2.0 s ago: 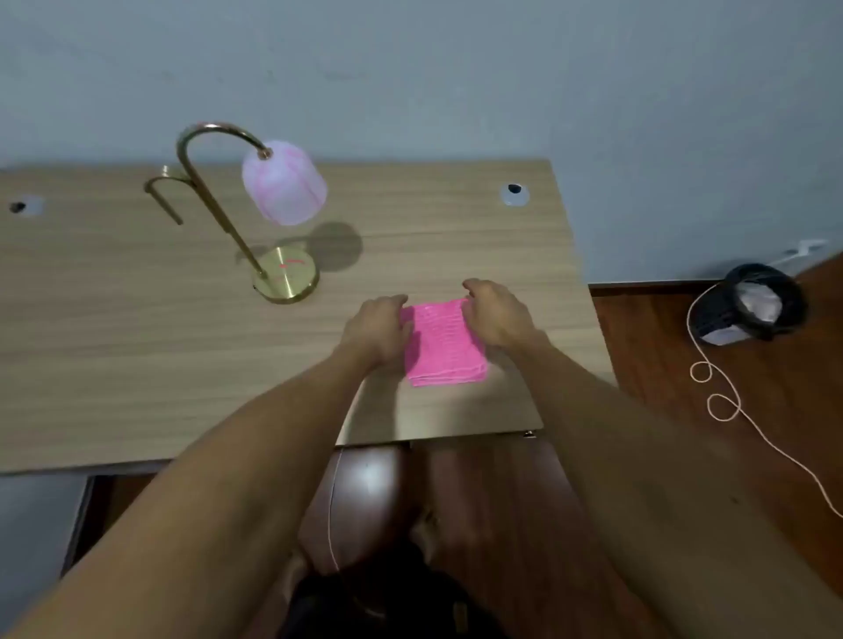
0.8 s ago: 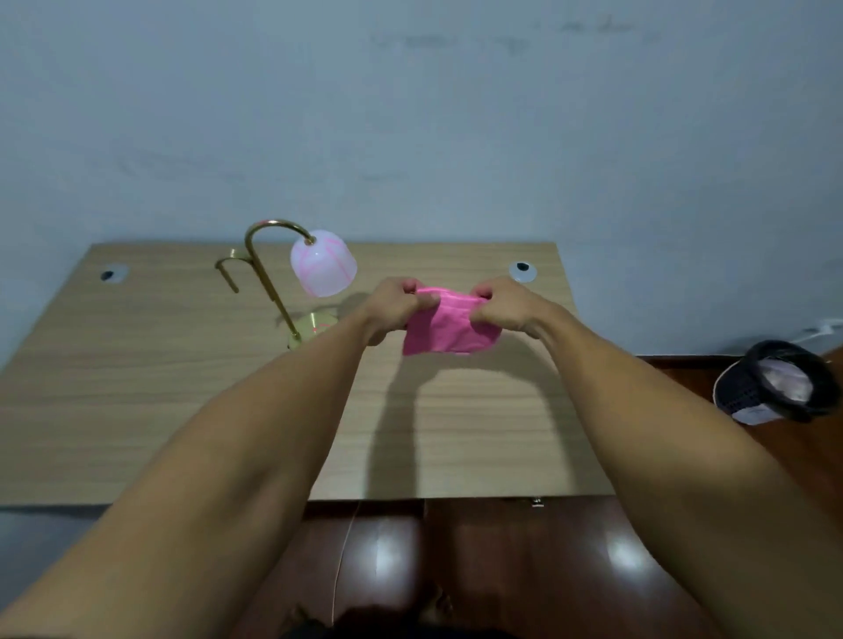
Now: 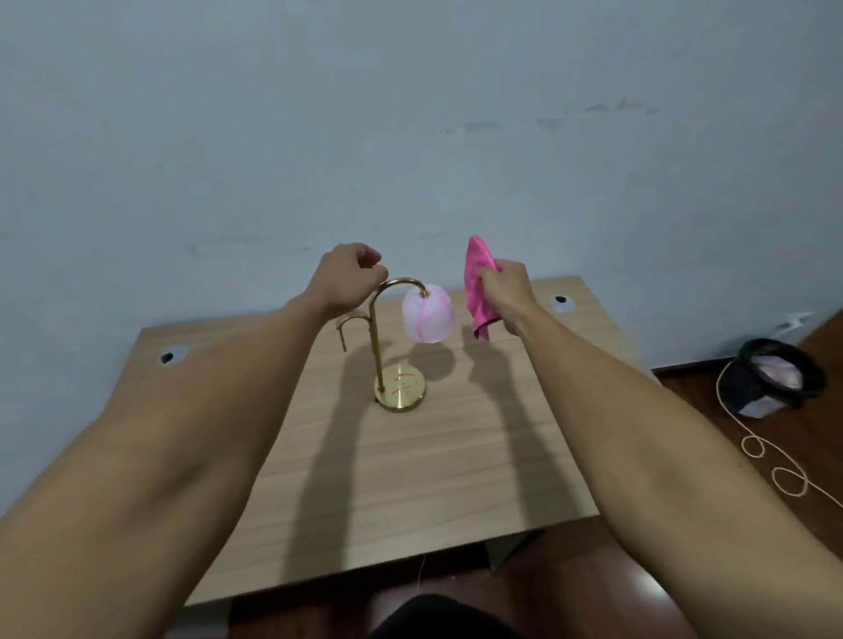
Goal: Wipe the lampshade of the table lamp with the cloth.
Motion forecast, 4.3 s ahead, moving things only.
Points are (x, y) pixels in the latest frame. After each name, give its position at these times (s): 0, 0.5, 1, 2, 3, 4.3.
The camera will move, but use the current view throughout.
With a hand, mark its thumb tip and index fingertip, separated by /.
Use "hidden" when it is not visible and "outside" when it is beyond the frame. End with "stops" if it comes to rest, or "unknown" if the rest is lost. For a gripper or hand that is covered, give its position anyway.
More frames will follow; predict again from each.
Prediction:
pink cloth: (478, 287) (434, 285) (441, 298) (429, 303) (428, 303) (478, 382)
left hand: (381, 273)/(378, 262) (377, 310)/(375, 316) stops
right hand: (482, 268)/(474, 282) (428, 294)/(439, 285) (429, 290)/(429, 285) (411, 330)/(420, 299) (411, 319)/(415, 293) (496, 361)/(489, 363)

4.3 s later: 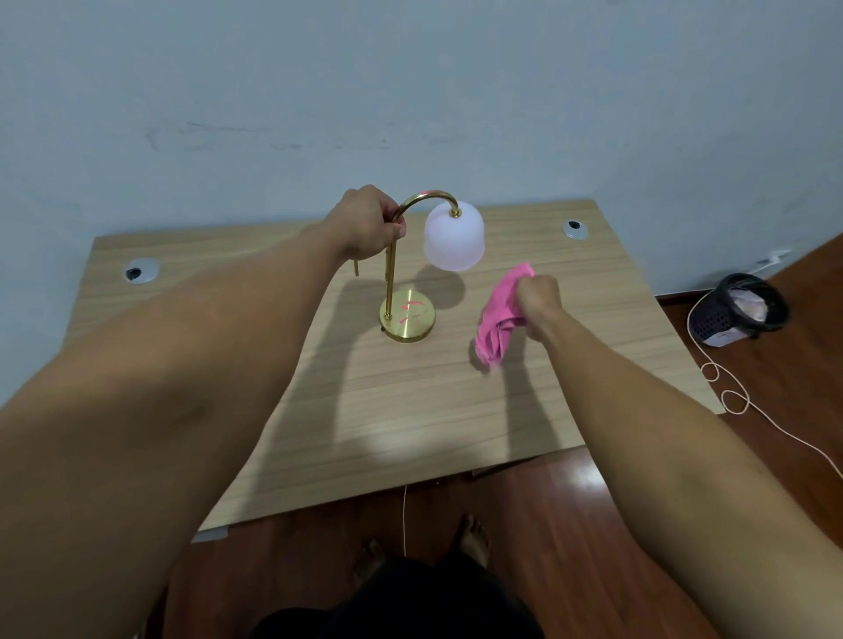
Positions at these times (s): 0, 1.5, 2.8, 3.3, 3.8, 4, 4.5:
pink cloth: (502, 314) (459, 196) (483, 280) (433, 282) (485, 265) (481, 267) (488, 243)
right hand: (522, 291)/(511, 293) (454, 201)/(447, 216) (489, 324)/(483, 286) (457, 276)/(458, 261) (492, 257)/(481, 249) (467, 267)/(460, 264) (484, 246)/(473, 241)

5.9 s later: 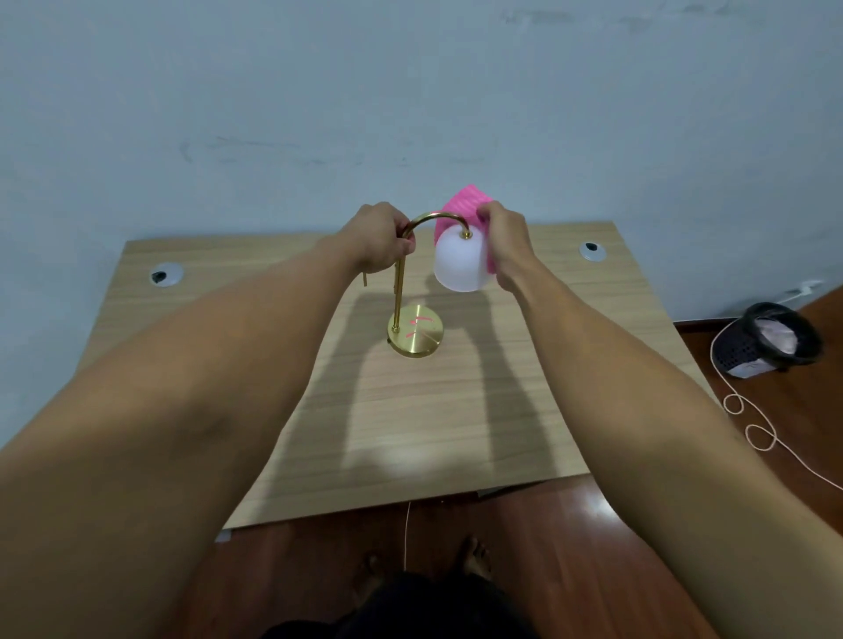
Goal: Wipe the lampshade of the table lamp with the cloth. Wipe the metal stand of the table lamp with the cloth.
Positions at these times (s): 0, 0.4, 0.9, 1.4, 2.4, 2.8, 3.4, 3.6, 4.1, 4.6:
pink cloth: (465, 213) (493, 274) (461, 187) (456, 216) (440, 235) (455, 241) (441, 234) (455, 230) (407, 243) (407, 246)
left hand: (408, 245)/(408, 249) (409, 243)/(410, 248) (378, 289)/(354, 247) (372, 281)/(368, 278) (370, 282)/(365, 280) (369, 283)/(365, 280) (370, 284)/(365, 281) (372, 285)/(366, 281) (367, 291)/(367, 284) (366, 290)/(366, 283)
right hand: (480, 215)/(476, 226) (506, 248)/(495, 244) (459, 200)/(438, 207) (442, 237)/(456, 203) (407, 259)/(412, 218) (428, 258)/(446, 213) (407, 268)/(410, 225) (418, 232)/(437, 194) (372, 278)/(359, 245) (380, 285)/(364, 254)

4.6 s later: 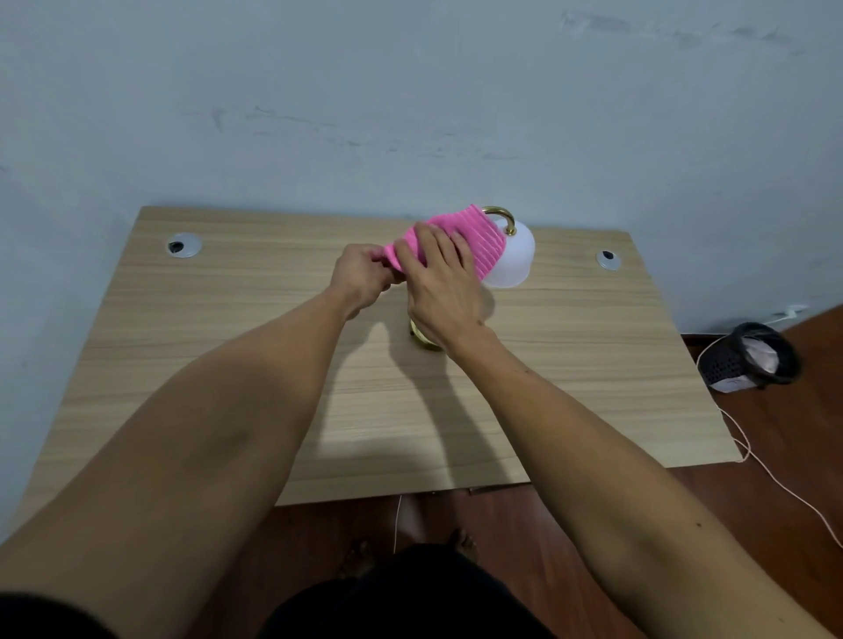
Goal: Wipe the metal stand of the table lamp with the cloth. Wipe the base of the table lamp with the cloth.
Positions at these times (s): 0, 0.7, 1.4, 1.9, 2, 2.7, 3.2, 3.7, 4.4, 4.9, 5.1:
pink cloth: (454, 240) (452, 239) (466, 248) (438, 260) (446, 243) (430, 254) (445, 252) (484, 327) (487, 341) (466, 293) (469, 309)
left hand: (407, 280)/(405, 273) (403, 280)/(405, 275) (414, 281)/(402, 273) (413, 283)/(403, 273) (411, 285)/(404, 275) (409, 290)/(402, 278) (408, 288)/(404, 279) (433, 283)/(414, 259) (432, 271)/(394, 248) (446, 271)/(433, 274) (445, 272)/(438, 281)
right hand: (424, 277)/(409, 244) (430, 285)/(405, 255) (479, 262)/(463, 247) (452, 278)/(443, 242) (433, 265)/(423, 236) (440, 283)/(423, 249) (439, 280)/(422, 253) (507, 299)/(484, 290) (513, 325)/(498, 317) (472, 294)/(465, 296) (442, 315)/(429, 310)

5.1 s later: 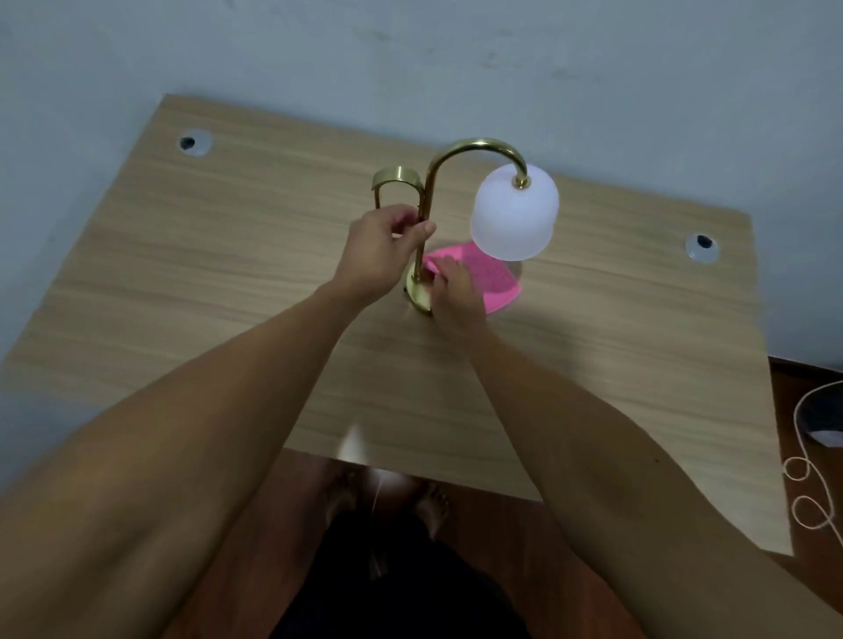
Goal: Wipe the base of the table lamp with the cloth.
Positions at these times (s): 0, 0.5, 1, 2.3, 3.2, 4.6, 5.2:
pink cloth: (477, 275) (473, 278) (455, 286) (443, 292) (482, 292) (489, 295) (367, 330)
right hand: (439, 275)/(430, 267) (442, 302)/(430, 274) (443, 324)/(424, 303) (416, 325)/(397, 303) (459, 315)/(447, 286) (457, 291)/(448, 289) (385, 306)/(366, 315)

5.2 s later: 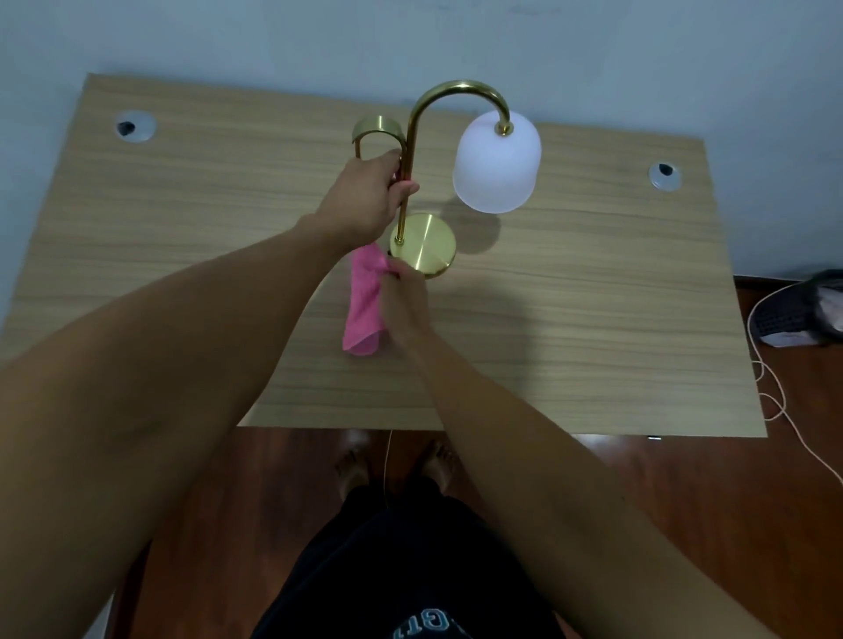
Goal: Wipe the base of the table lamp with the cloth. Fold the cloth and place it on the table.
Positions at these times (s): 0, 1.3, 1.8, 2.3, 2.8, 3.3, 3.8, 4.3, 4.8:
pink cloth: (366, 298) (429, 265) (439, 303) (474, 335) (571, 314) (641, 329) (602, 363) stops
left hand: (415, 179)/(405, 180) (414, 182)/(403, 180) (392, 246)/(390, 242) (451, 307)/(461, 284) (548, 291)/(541, 280) (605, 284)/(596, 283) (571, 322)/(555, 331) (549, 333)/(534, 336) (418, 306)/(398, 296)
right hand: (380, 271)/(363, 283) (427, 282)/(447, 246) (459, 290)/(468, 263) (508, 315)/(482, 294) (614, 317)/(607, 313) (673, 282)/(664, 284) (640, 329)/(631, 325) (632, 319)/(622, 310) (509, 298)/(500, 299)

